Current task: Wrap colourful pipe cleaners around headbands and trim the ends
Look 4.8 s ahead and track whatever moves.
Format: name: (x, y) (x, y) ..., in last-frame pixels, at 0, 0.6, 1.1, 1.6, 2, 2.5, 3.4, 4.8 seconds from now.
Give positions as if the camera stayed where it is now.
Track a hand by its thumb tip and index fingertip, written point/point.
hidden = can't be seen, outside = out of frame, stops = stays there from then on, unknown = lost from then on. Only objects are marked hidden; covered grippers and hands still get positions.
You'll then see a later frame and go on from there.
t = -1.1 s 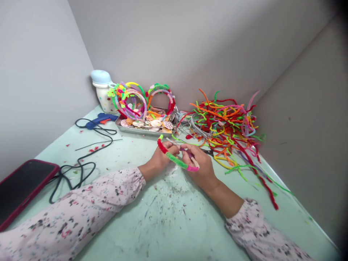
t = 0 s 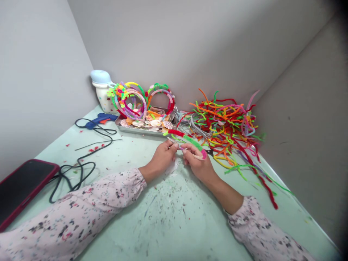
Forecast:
multicoloured pipe-cleaner-wrapped headband: (188, 141) (190, 138) (191, 138) (192, 140) (195, 158) (191, 142) (194, 145) (195, 134)
left hand: (179, 144)/(176, 152) (179, 144)/(176, 152) (180, 145)/(178, 153) (180, 144)/(177, 153) (181, 146)/(180, 156) (181, 146)/(180, 154) (183, 150)/(181, 157) (186, 149)/(184, 149)
right hand: (184, 150)/(181, 148) (184, 149)/(180, 147) (184, 149)/(182, 148) (186, 149)/(183, 149) (190, 146)/(187, 151) (187, 147)/(185, 155) (187, 147)/(186, 156) (190, 145)/(193, 154)

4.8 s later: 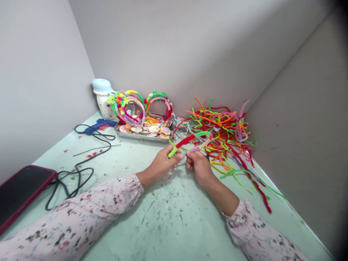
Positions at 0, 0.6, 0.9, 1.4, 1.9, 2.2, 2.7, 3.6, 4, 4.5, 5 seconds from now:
multicoloured pipe-cleaner-wrapped headband: (191, 141) (183, 135) (183, 138) (183, 138) (182, 136) (182, 138) (181, 137) (181, 135) (188, 131) (184, 132) (182, 140)
left hand: (183, 155)/(181, 154) (182, 155)/(180, 157) (182, 157)/(179, 162) (181, 158)/(179, 163) (179, 155)/(176, 161) (180, 155)/(178, 162) (181, 155)/(178, 161) (182, 158)/(179, 163) (181, 151)/(179, 158) (173, 144)/(176, 149) (169, 141)/(174, 148)
right hand: (187, 151)/(189, 159) (186, 151)/(187, 160) (186, 150)/(189, 160) (187, 151)/(189, 161) (185, 152)/(184, 158) (186, 152)/(186, 159) (186, 151)/(186, 158) (189, 149)/(187, 156) (202, 143)/(200, 150) (197, 146)/(196, 153) (197, 148)/(195, 154)

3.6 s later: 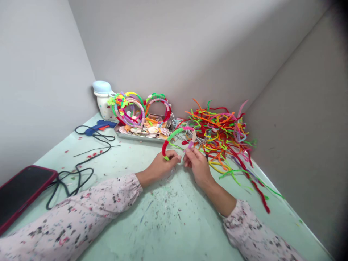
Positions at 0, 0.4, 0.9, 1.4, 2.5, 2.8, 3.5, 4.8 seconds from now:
multicoloured pipe-cleaner-wrapped headband: (179, 136) (186, 131) (182, 133) (181, 141) (180, 150) (180, 151) (182, 149) (177, 149)
left hand: (180, 158)/(178, 164) (179, 151)/(177, 158) (171, 145)/(174, 149) (167, 141)/(172, 148) (169, 143)/(175, 152) (172, 147)/(174, 152) (173, 147)/(173, 152) (179, 152)/(179, 154)
right hand: (187, 149)/(186, 157) (200, 144)/(198, 150) (195, 147)/(194, 153) (195, 149)/(194, 155) (192, 148)/(192, 156) (191, 149)/(188, 153) (193, 147)/(192, 151) (185, 159)/(184, 160)

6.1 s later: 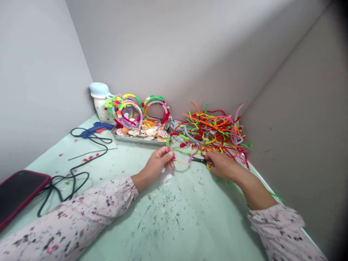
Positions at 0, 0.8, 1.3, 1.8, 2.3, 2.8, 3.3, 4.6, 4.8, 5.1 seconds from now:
scissors with yellow and red handles: (206, 162) (216, 162) (216, 165) (208, 160) (198, 152) (194, 160) (188, 162) stops
right hand: (214, 166)/(207, 161) (220, 165)/(213, 153) (222, 168)/(211, 161) unknown

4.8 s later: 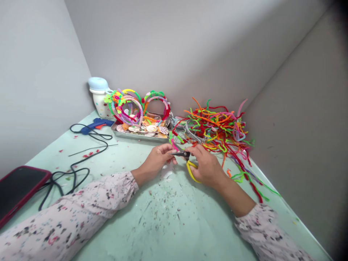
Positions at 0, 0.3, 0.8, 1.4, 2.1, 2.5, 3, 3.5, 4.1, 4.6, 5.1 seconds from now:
left hand: (177, 151)/(177, 153) (178, 151)/(177, 153) (177, 153)/(177, 154) (177, 154)/(177, 154) (177, 154)/(177, 154) (177, 152)/(177, 153) (177, 150)/(177, 152) (177, 151)/(175, 151) (177, 151)/(177, 150) (180, 157)/(178, 155) (179, 155)/(178, 153)
right hand: (192, 164)/(186, 152) (192, 164)/(186, 152) (193, 165)/(186, 152) (193, 165)/(186, 153) (194, 165)/(185, 153) (192, 164)/(187, 152) (186, 162)/(186, 151) (186, 161)/(187, 149) (188, 159)/(189, 147) (192, 158)/(189, 147) (192, 159)/(189, 148)

